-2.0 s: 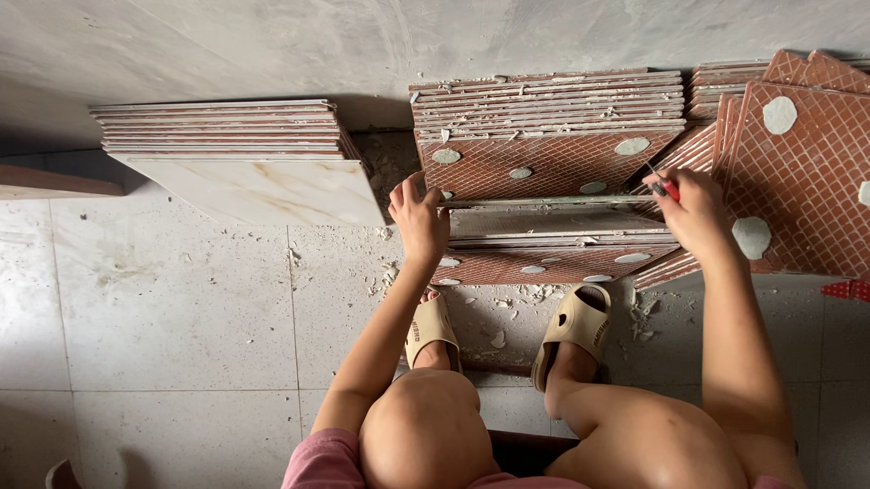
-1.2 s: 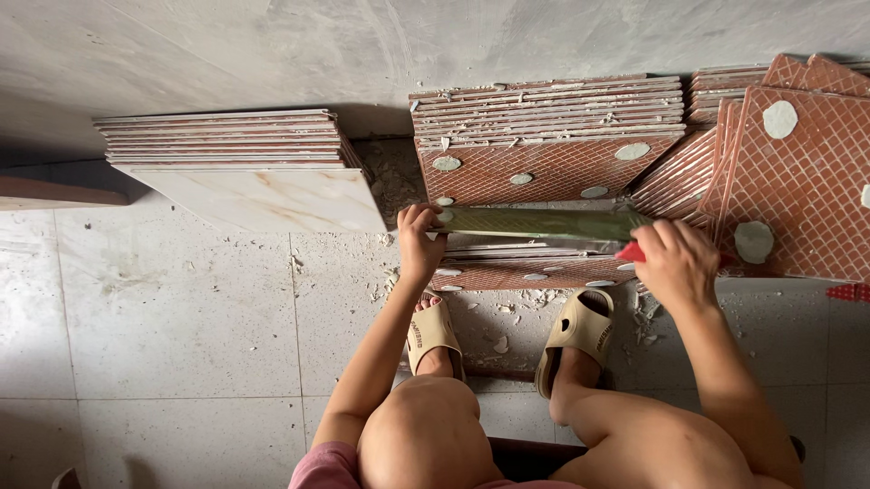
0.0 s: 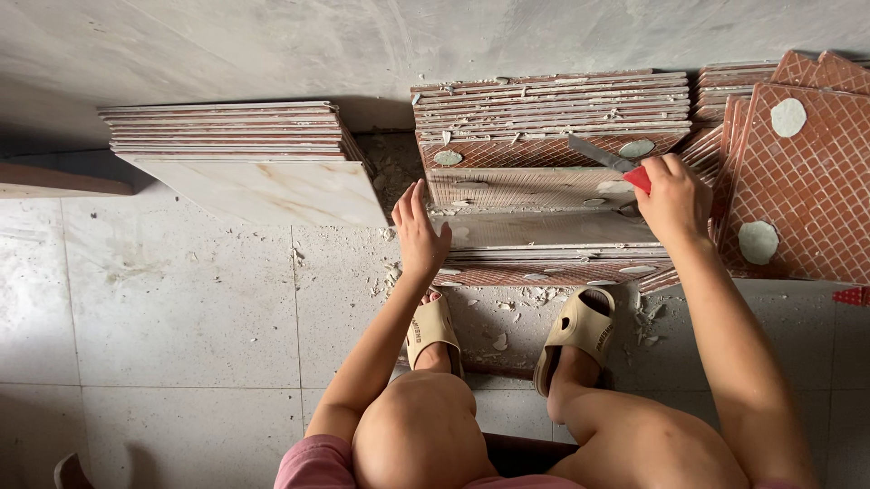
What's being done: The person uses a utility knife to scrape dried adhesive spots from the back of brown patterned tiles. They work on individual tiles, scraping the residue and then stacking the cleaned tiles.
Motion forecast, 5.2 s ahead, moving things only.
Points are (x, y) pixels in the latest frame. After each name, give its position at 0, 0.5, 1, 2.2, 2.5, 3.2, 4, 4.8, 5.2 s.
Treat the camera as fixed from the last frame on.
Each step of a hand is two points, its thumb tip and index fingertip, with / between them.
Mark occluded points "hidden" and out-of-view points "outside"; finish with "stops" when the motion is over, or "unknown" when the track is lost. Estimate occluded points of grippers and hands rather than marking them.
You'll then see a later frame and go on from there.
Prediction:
red-handled utility knife: (632, 174) (633, 195) (622, 176) (636, 196) (635, 151) (692, 172) (575, 166) (526, 164) (520, 159)
stack of brown patterned tiles: (541, 268) (541, 268) (545, 255) (540, 248) (545, 247) (548, 247) (534, 247) (517, 249) (517, 250)
left hand: (442, 226)/(419, 181) (482, 219)/(435, 159) (477, 204)/(438, 148) (475, 203)/(443, 191) (475, 202)/(446, 202) (461, 195)/(449, 198) (457, 195)/(444, 194) stops
right hand: (638, 184)/(646, 170) (643, 196)/(641, 189) (632, 184)/(634, 133) (648, 194)/(632, 180) (646, 162)/(642, 139) (676, 181)/(698, 180) (562, 174)/(584, 170) (511, 166)/(536, 182) (509, 152)/(540, 174)

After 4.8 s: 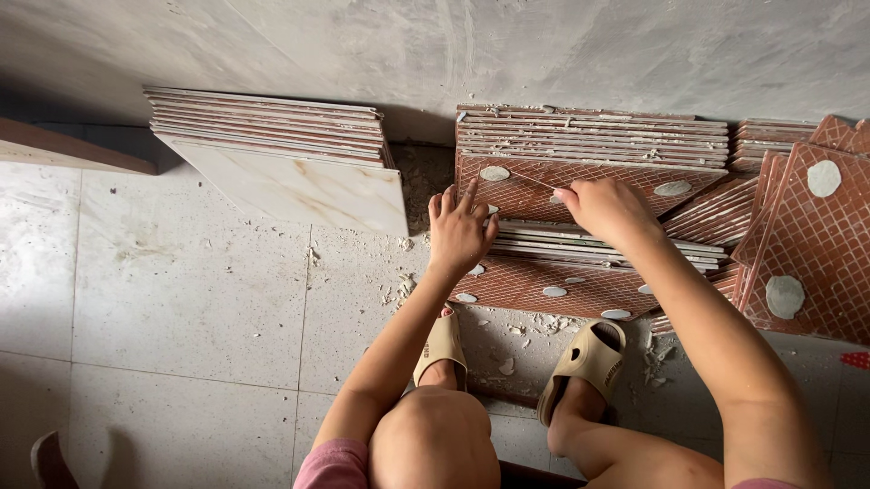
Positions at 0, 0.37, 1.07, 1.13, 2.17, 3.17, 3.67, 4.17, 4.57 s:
red-handled utility knife: (571, 193) (566, 187) (563, 170) (562, 169) (562, 204) (592, 195) (596, 198) (594, 201) (607, 194)
right hand: (557, 193)/(578, 211) (557, 179)/(583, 204) (535, 166)/(560, 185) (532, 165)/(561, 183) (554, 184)/(559, 216) (603, 202)/(597, 169) (601, 203)/(600, 171) (597, 212)/(607, 195) (612, 196)/(609, 188)

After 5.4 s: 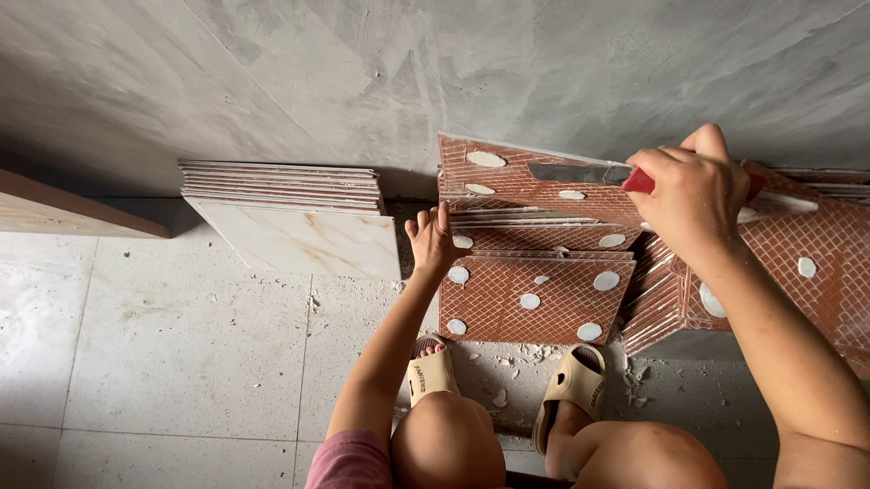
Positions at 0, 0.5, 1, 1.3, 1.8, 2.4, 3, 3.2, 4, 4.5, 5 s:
red-handled utility knife: (632, 178) (624, 156) (608, 153) (608, 148) (618, 151) (705, 133) (682, 144) (680, 147) (724, 149) (701, 120) (704, 110)
brown patterned tile with adhesive spots: (575, 192) (571, 188) (567, 175) (562, 167) (561, 175) (567, 138) (576, 113) (585, 110) (602, 88) (618, 82) (598, 91)
left hand: (471, 256)/(442, 200) (476, 238)/(426, 201) (410, 159)/(388, 182) (404, 161)/(412, 175) (401, 160)/(420, 180) (422, 121)/(441, 101) (458, 68)/(466, 92) (485, 58)/(477, 61) (599, 120)/(567, 127) (620, 118)/(584, 53) (586, 144)/(566, 65)
right hand: (633, 185)/(638, 170) (621, 165)/(623, 151) (608, 157)/(613, 134) (614, 155)/(614, 135) (618, 158)/(617, 131) (662, 136)/(691, 124) (640, 143)/(672, 162) (638, 139)/(664, 155) (695, 130)/(718, 137) (687, 125)/(718, 117) (687, 114)/(719, 122)

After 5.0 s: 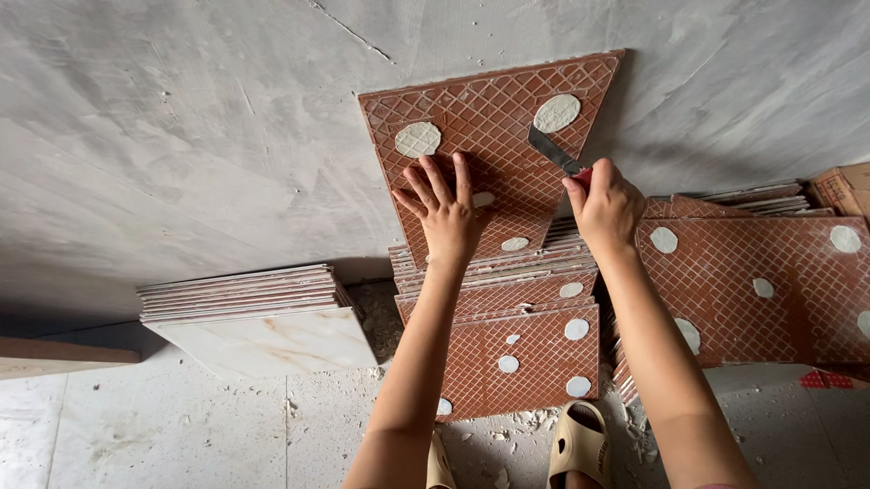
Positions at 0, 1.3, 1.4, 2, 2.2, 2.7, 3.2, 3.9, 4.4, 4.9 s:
red-handled utility knife: (576, 173) (576, 169) (569, 166) (561, 158) (564, 186) (608, 176) (580, 189) (587, 199) (596, 179) (591, 185)
right hand: (562, 178)/(592, 180) (556, 169)/(590, 175) (554, 170)/(588, 174) (547, 167)/(581, 170) (552, 194)/(586, 189) (603, 185)/(608, 169) (569, 201)/(586, 206) (577, 212)/(592, 218) (585, 193)/(599, 196) (581, 203)/(594, 211)

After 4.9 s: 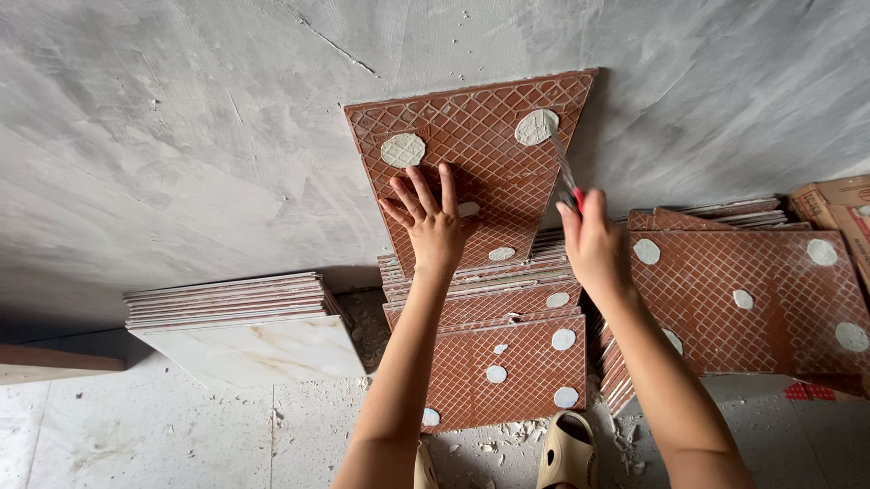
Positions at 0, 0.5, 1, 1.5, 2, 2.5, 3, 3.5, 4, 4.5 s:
right hand: (564, 211)/(577, 219) (556, 206)/(573, 212) (550, 208)/(567, 213) (554, 213)/(568, 219) (556, 216)/(571, 218) (558, 213)/(575, 217) (551, 203)/(564, 211) (554, 207)/(558, 209) (551, 200)/(550, 207) (552, 204)/(546, 215)

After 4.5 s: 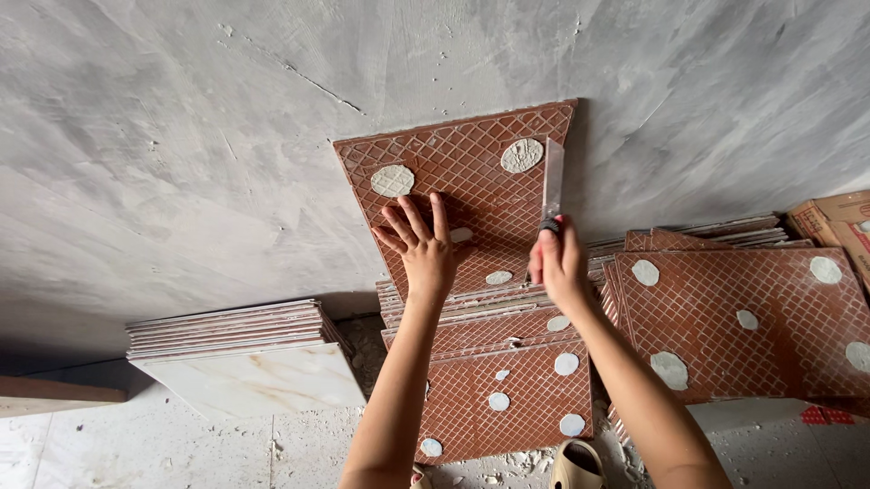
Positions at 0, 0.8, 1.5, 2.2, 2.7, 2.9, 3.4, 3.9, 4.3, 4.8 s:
red-handled utility knife: (552, 221) (553, 240) (542, 221) (545, 209) (543, 196) (557, 200) (567, 191) (573, 188) (578, 190) (566, 194)
left hand: (475, 248)/(431, 195) (475, 246)/(433, 194) (479, 245)/(440, 196) (469, 243)/(436, 195) (474, 245)/(435, 195) (463, 243)/(437, 195) (452, 241)/(437, 196) (472, 247)/(437, 195) stops
right hand: (545, 228)/(539, 239) (542, 247)/(552, 258) (545, 228)/(556, 230) (543, 217)/(568, 215) (541, 209)/(572, 208) (552, 207)/(586, 206) (561, 200)/(601, 193) (564, 196)/(607, 192) (569, 196)/(614, 191) (561, 200)/(602, 198)

